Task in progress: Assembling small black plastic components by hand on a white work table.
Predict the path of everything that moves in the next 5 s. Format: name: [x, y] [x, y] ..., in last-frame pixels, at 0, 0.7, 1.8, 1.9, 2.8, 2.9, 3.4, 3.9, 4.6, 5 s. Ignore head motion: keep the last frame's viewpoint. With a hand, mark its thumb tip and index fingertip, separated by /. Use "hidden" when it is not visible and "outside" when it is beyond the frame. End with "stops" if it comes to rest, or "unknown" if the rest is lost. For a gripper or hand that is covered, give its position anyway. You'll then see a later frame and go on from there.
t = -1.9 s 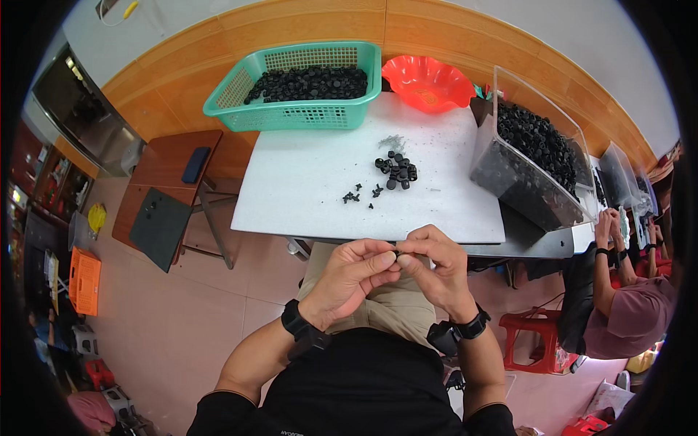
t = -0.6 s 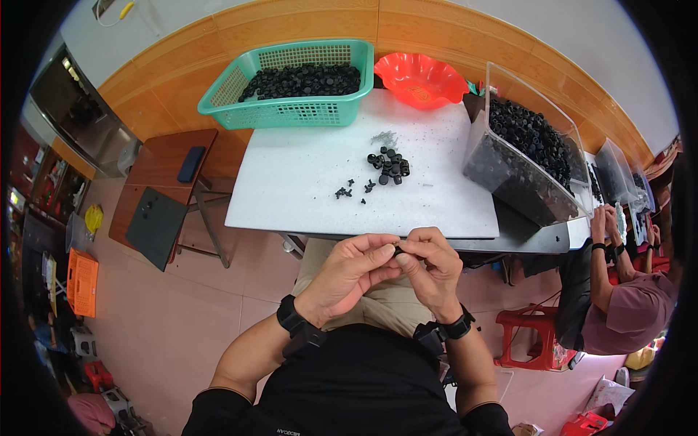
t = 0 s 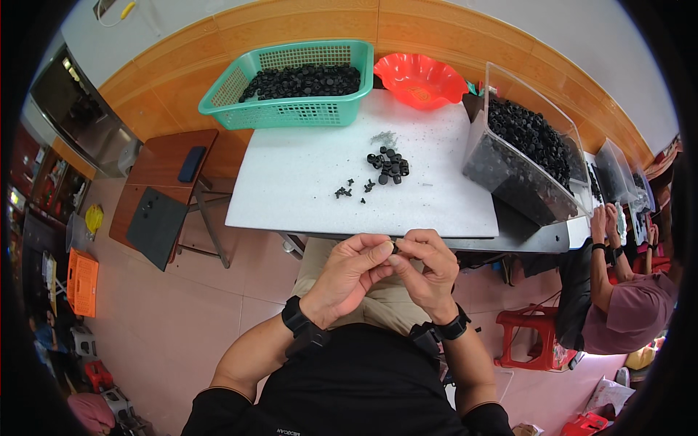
small black plastic insert: [395, 247] [398, 242] [436, 238] [437, 238] [428, 235] [424, 236] [403, 237] [393, 236] [390, 240] [391, 243]
round black plastic cap: hidden hidden hidden hidden [395, 209] [395, 214] [384, 223] [383, 233] [386, 238] [387, 241]
left hand: [382, 245]/[388, 241] [388, 242]/[393, 237] [394, 191]/[394, 179] [394, 189]/[395, 178] [395, 218]/[397, 203] [393, 223]/[396, 208] [371, 225]/[380, 211] [370, 233]/[379, 223] [373, 239]/[382, 229] [375, 241]/[383, 231]
right hand: [391, 257]/[398, 242] [397, 251]/[405, 240] [433, 245]/[442, 234] [433, 245]/[443, 235] [427, 241]/[434, 230] [422, 242]/[429, 231] [404, 243]/[410, 231] [396, 243]/[399, 228] [391, 249]/[398, 236] [392, 250]/[397, 238]

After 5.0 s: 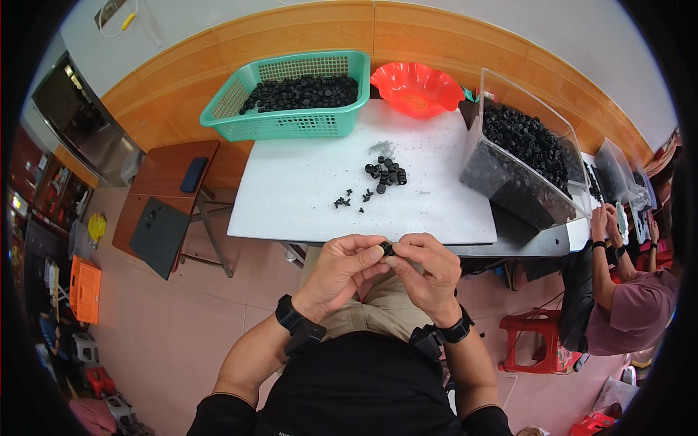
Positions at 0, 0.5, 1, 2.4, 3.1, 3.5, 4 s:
round black plastic cap: [386, 249] [388, 251] [394, 258] [397, 278] [389, 282] [375, 278] [377, 220]
left hand: [374, 249]/[382, 239] [377, 253]/[385, 245] [387, 261]/[396, 254] [391, 277]/[388, 275] [382, 279]/[373, 275] [368, 275]/[362, 274] [353, 266]/[350, 266]
right hand: [391, 258]/[395, 245] [391, 260]/[397, 248] [394, 264]/[400, 255] [394, 287]/[394, 263] [384, 294]/[382, 275] [371, 290]/[369, 269] [375, 230]/[374, 212]

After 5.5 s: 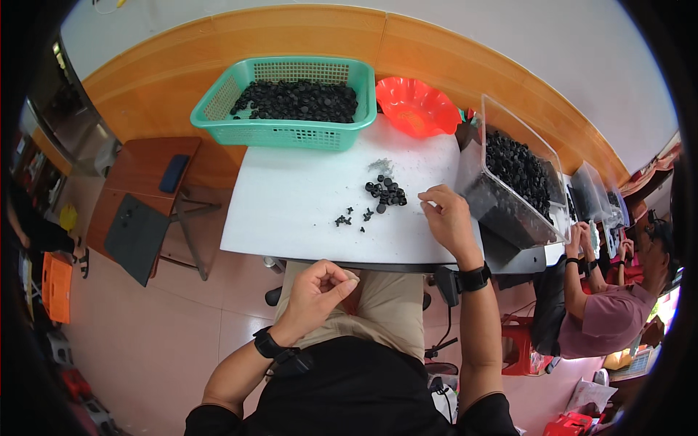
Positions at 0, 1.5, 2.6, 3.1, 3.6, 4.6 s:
small black plastic insert: hidden hidden hidden hidden [385, 230] [382, 248]
tiny metal spring: hidden hidden [365, 183] [376, 206] [390, 235] hidden
left hand: [353, 282]/[347, 281] [374, 178]/[373, 170] [363, 187]/[362, 181] [371, 210]/[370, 206] [380, 236]/[382, 226] [376, 252]/[379, 245]
right hand: [426, 206]/[422, 198] [421, 220]/[417, 216] [421, 219]/[419, 214] [421, 222]/[421, 217] [395, 235]/[396, 229] [388, 248]/[385, 242]

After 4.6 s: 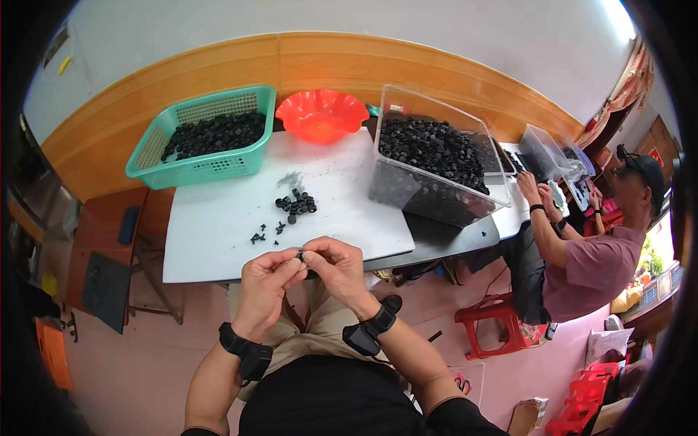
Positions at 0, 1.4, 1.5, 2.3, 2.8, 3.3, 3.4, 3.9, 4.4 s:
small black plastic insert: [300, 256] [307, 268] [306, 268] [307, 267] [308, 266] [310, 267] [309, 266] stops
left hand: [294, 261]/[296, 253] [302, 273]/[303, 266] [301, 273]/[303, 266] [299, 269]/[303, 265] [299, 269]/[303, 258] [299, 270]/[307, 255] [299, 268]/[306, 255] [296, 261]/[303, 255] [297, 259]/[303, 257]
right hand: [306, 255]/[302, 250] [314, 271]/[310, 263] [314, 271]/[309, 263] [310, 276]/[309, 265] [310, 278]/[302, 255] [308, 277]/[304, 256] [308, 276]/[307, 258] stops

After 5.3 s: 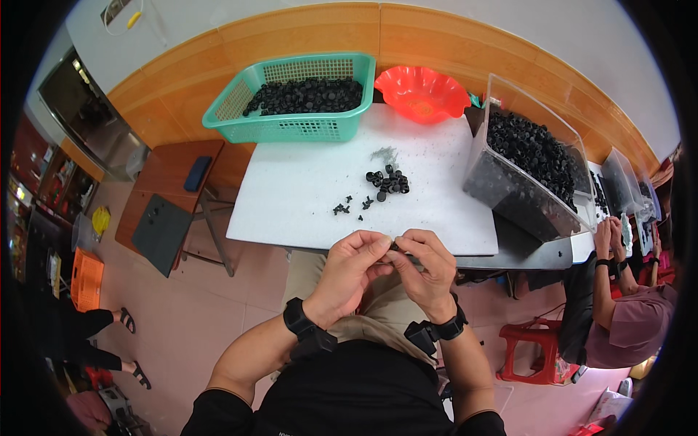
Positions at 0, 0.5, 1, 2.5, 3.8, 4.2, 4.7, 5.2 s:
small black plastic insert: [394, 245] [414, 238] [422, 237] [392, 243] [384, 245] [386, 248] [382, 250] [382, 254]
round black plastic cap: [381, 196] [381, 196] [384, 204] [375, 237] [376, 242] [373, 243] [376, 247] [377, 253]
left hand: [381, 239]/[386, 240] [384, 207]/[379, 197] [385, 207]/[386, 197] [363, 239]/[372, 228] [364, 242]/[365, 239] [359, 245]/[368, 234] [362, 248]/[372, 236] [366, 252]/[374, 243]
right hand: [392, 252]/[400, 240] [408, 245]/[416, 233] [416, 246]/[423, 234] [388, 252]/[396, 238] [380, 254]/[386, 239] [384, 256]/[388, 244] [381, 260]/[385, 245] [381, 263]/[384, 249]

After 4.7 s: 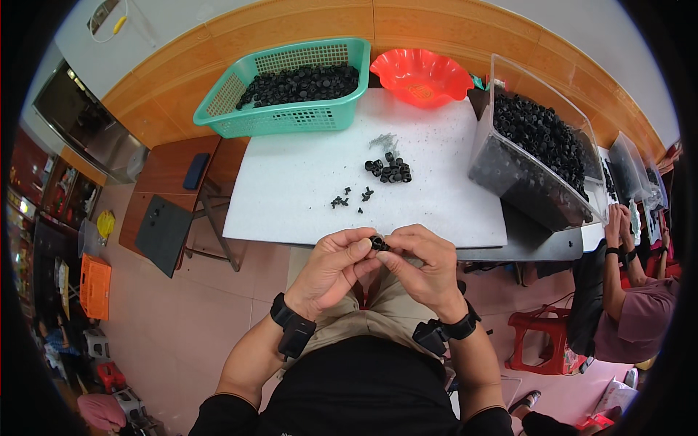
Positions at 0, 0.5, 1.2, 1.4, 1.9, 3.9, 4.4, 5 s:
round black plastic cap: [376, 242] [378, 248] [381, 248] [381, 248] [382, 250] [382, 270] [359, 103] hidden
left hand: [362, 243]/[372, 230] [366, 248]/[374, 238] [367, 248]/[376, 240] [367, 248]/[376, 241] [370, 251]/[377, 245] [372, 268]/[367, 260] [354, 241]/[349, 244] [353, 240]/[348, 243]
right hand: [382, 256]/[385, 240] [381, 259]/[385, 244] [383, 261]/[388, 245] [383, 260]/[390, 245] [384, 261]/[389, 250] [374, 280]/[371, 261] [357, 119]/[355, 96] [403, 133]/[405, 125]

